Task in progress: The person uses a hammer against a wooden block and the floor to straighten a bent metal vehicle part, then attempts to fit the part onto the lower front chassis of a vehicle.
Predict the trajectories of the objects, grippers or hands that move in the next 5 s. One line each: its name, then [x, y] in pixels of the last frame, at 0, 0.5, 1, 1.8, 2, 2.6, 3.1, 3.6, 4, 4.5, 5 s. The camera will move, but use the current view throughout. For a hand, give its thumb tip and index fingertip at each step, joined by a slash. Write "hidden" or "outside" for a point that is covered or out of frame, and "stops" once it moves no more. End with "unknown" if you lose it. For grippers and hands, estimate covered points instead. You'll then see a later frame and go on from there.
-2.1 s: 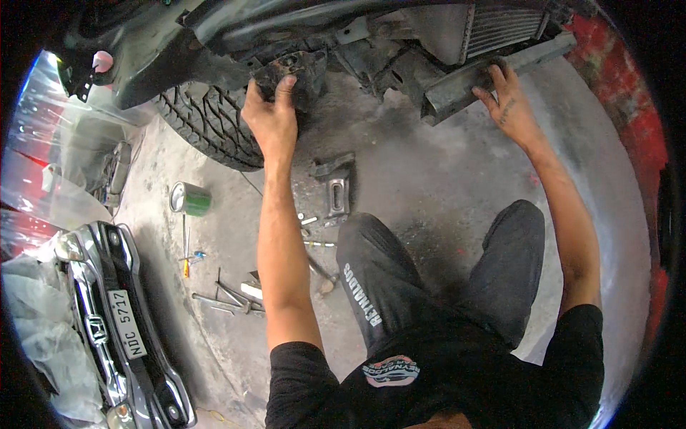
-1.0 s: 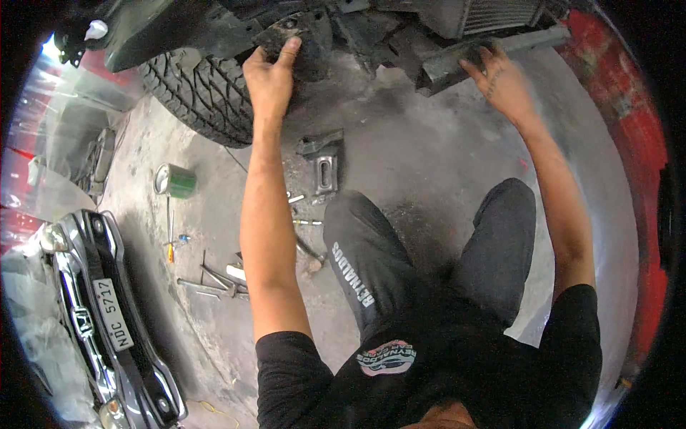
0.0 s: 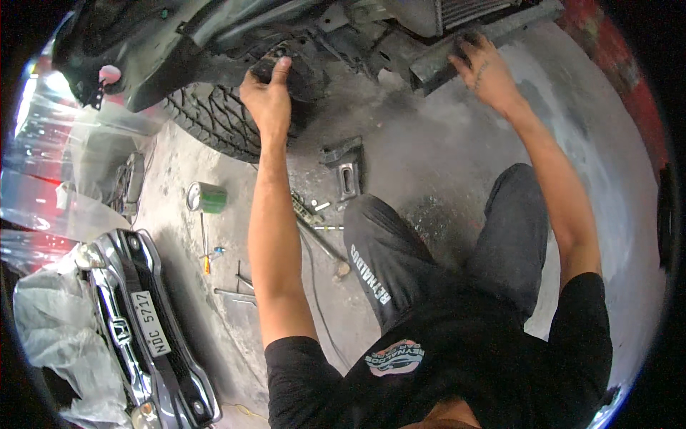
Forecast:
black metal bracket plate: [292, 66] [292, 72] [294, 74] [293, 72] [289, 71] [285, 72] [288, 73] [278, 82] [268, 86] [283, 82] [283, 92]
left hand: [285, 56]/[273, 59] [281, 61]/[277, 64] [282, 64]/[277, 67] [276, 63]/[271, 62] [279, 63]/[276, 68] [270, 62]/[266, 74] [282, 57]/[275, 69] [266, 68]/[253, 74] [250, 77]/[250, 80] [269, 73]/[265, 84] [276, 83]/[272, 94]
right hand: [448, 57]/[455, 39] [289, 49]/[317, 37] [291, 53]/[321, 43] [302, 49]/[310, 42] [313, 53]/[334, 44] [389, 73]/[390, 64] [395, 72]/[398, 64] [379, 80]/[387, 77] [378, 85]/[386, 84] [382, 82]/[383, 78] [377, 98]/[376, 91]

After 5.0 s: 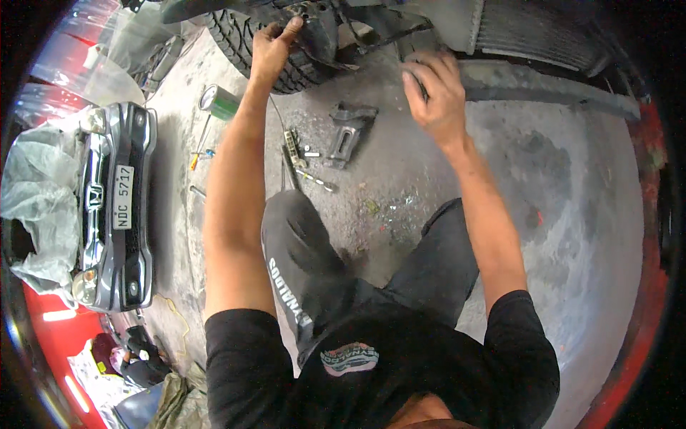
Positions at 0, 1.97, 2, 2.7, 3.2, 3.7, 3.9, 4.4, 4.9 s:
black metal bracket plate: [311, 30] [358, 13] [360, 14] [364, 14] [362, 16] [373, 16] [374, 18] [373, 17] [368, 17]
left hand: [303, 18]/[301, 28] [318, 9]/[338, 15] [323, 9]/[346, 17] [328, 11]/[353, 23] [330, 15]/[358, 30] [349, 26]/[359, 43] [349, 26]/[362, 42] [347, 25]/[370, 35] [344, 22]/[360, 45]
right hand: [400, 79]/[404, 71] [369, 18]/[373, 7] [369, 18]/[372, 6] [370, 22]/[381, 11] [368, 19]/[371, 6] [377, 20]/[375, 9] [385, 22]/[381, 9] [380, 17]/[382, 1] [378, 13]/[363, 0]

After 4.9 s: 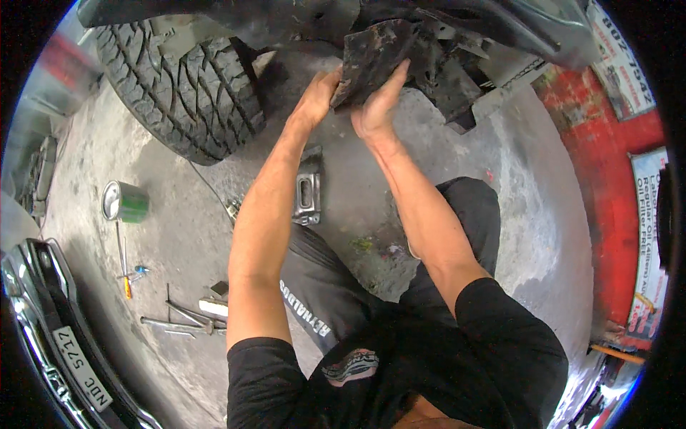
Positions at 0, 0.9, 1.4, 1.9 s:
left hand: [336, 64]/[343, 86] [333, 74]/[338, 82] [333, 81]/[334, 87] [338, 77]/[340, 77]
right hand: [407, 60]/[372, 42] [407, 59]/[367, 48] [411, 57]/[369, 58] [411, 57]/[369, 36]

